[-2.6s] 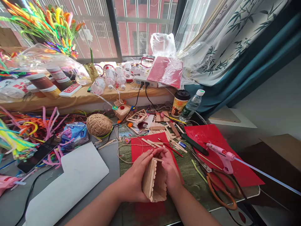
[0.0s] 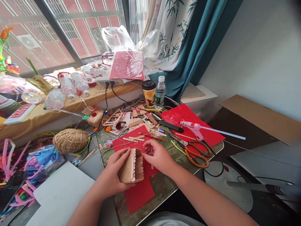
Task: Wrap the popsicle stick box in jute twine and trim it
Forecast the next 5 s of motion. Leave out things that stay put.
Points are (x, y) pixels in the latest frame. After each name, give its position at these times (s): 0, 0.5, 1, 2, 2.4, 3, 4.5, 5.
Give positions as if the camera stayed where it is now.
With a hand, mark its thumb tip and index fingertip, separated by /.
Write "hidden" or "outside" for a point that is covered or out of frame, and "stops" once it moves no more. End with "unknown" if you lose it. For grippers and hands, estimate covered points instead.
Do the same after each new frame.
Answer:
wooden popsicle stick: (145, 151) (137, 156) (138, 154) (157, 150) (164, 148) (147, 153) hidden hidden
right hand: (143, 154)/(143, 148) (149, 157)/(138, 154) (145, 154)/(143, 155) (150, 148)/(148, 147) (162, 147)/(157, 146) (153, 151)/(158, 151) (140, 173)/(137, 167) (146, 167)/(139, 162)

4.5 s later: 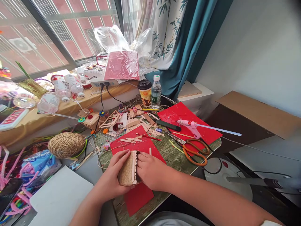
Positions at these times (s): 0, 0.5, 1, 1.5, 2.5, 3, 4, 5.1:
twine-wrapped popsicle stick box: (129, 168) (129, 168) (129, 168) (126, 166) (125, 166) (129, 172) (133, 170) (136, 171)
left hand: (133, 181)/(131, 152) (131, 182)/(130, 152) (130, 182)/(130, 153) (127, 184)/(124, 151) (128, 185)/(125, 151) (132, 192)/(125, 152) (134, 180)/(131, 153) (135, 180)/(135, 154)
right hand: (138, 175)/(134, 168) (143, 168)/(136, 163) (145, 161)/(142, 160) (142, 166)/(135, 161) (135, 169)/(132, 168) (148, 162)/(137, 159) (135, 159)/(136, 158) (136, 159)/(140, 161)

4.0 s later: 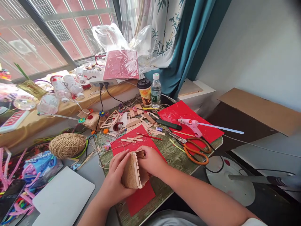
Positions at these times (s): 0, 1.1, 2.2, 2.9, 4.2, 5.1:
twine-wrapped popsicle stick box: (134, 169) (137, 171) (120, 160) hidden (126, 164) (124, 165)
wooden popsicle stick: hidden hidden hidden (144, 130) (143, 127) (140, 157)
left hand: (135, 180)/(131, 153) (136, 179)/(135, 154) (123, 176)/(116, 147) unknown
right hand: (135, 159)/(137, 157) (136, 158)/(141, 161) (145, 127)/(144, 125) (149, 126)/(146, 126) (142, 130)/(145, 128) (149, 154)/(145, 156)

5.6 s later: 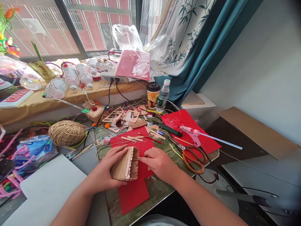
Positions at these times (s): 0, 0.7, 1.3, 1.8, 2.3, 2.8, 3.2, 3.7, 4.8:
wooden popsicle stick: (149, 168) (149, 168) (149, 168) (149, 168) (149, 168) (149, 168) (149, 168) (149, 158) hidden
left hand: (126, 180)/(128, 150) (126, 179)/(130, 150) (127, 179)/(130, 150) (126, 179)/(130, 150) (122, 180)/(123, 146) (126, 178)/(126, 147) (123, 174)/(127, 147) (123, 173)/(125, 146) (126, 174)/(130, 148)
right hand: (145, 161)/(138, 160) (142, 160)/(138, 160) (140, 166)/(137, 163) (140, 165)/(135, 161) (150, 153)/(147, 146) (148, 157)/(145, 149) (156, 151)/(148, 147) (154, 155)/(153, 158) (137, 156)/(139, 155)

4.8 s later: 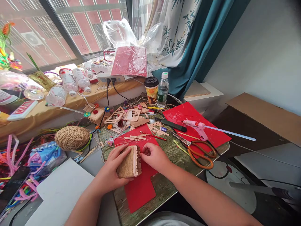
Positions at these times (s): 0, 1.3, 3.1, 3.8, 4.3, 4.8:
twine-wrapped popsicle stick box: (129, 162) (138, 169) hidden (130, 146) (126, 161) (126, 165)
left hand: (130, 175)/(132, 148) (132, 181)/(139, 154) unknown
right hand: (140, 155)/(143, 154) (142, 154)/(142, 152) (134, 150)/(132, 146) (131, 156)/(138, 137) (133, 164)/(129, 151) (136, 163)/(126, 161)

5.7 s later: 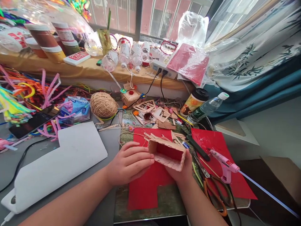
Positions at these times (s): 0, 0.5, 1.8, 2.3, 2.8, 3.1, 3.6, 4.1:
twine-wrapped popsicle stick box: (167, 154) (164, 160) (144, 166) (143, 165) (141, 163) (140, 161) (158, 153) (147, 163)
left hand: (146, 167)/(155, 165) (147, 163)/(147, 158) (142, 153)/(145, 145) (141, 162)/(144, 153) (140, 159)/(144, 150) (141, 148)/(143, 144) (144, 147)/(144, 150) (141, 153)/(143, 151)
right hand: (187, 147)/(163, 138) (187, 153)/(163, 145) (147, 195)/(156, 149) (147, 175)/(158, 163) (146, 171)/(156, 155) (143, 173)/(154, 148) (178, 147)/(161, 137) (160, 188)/(153, 149)

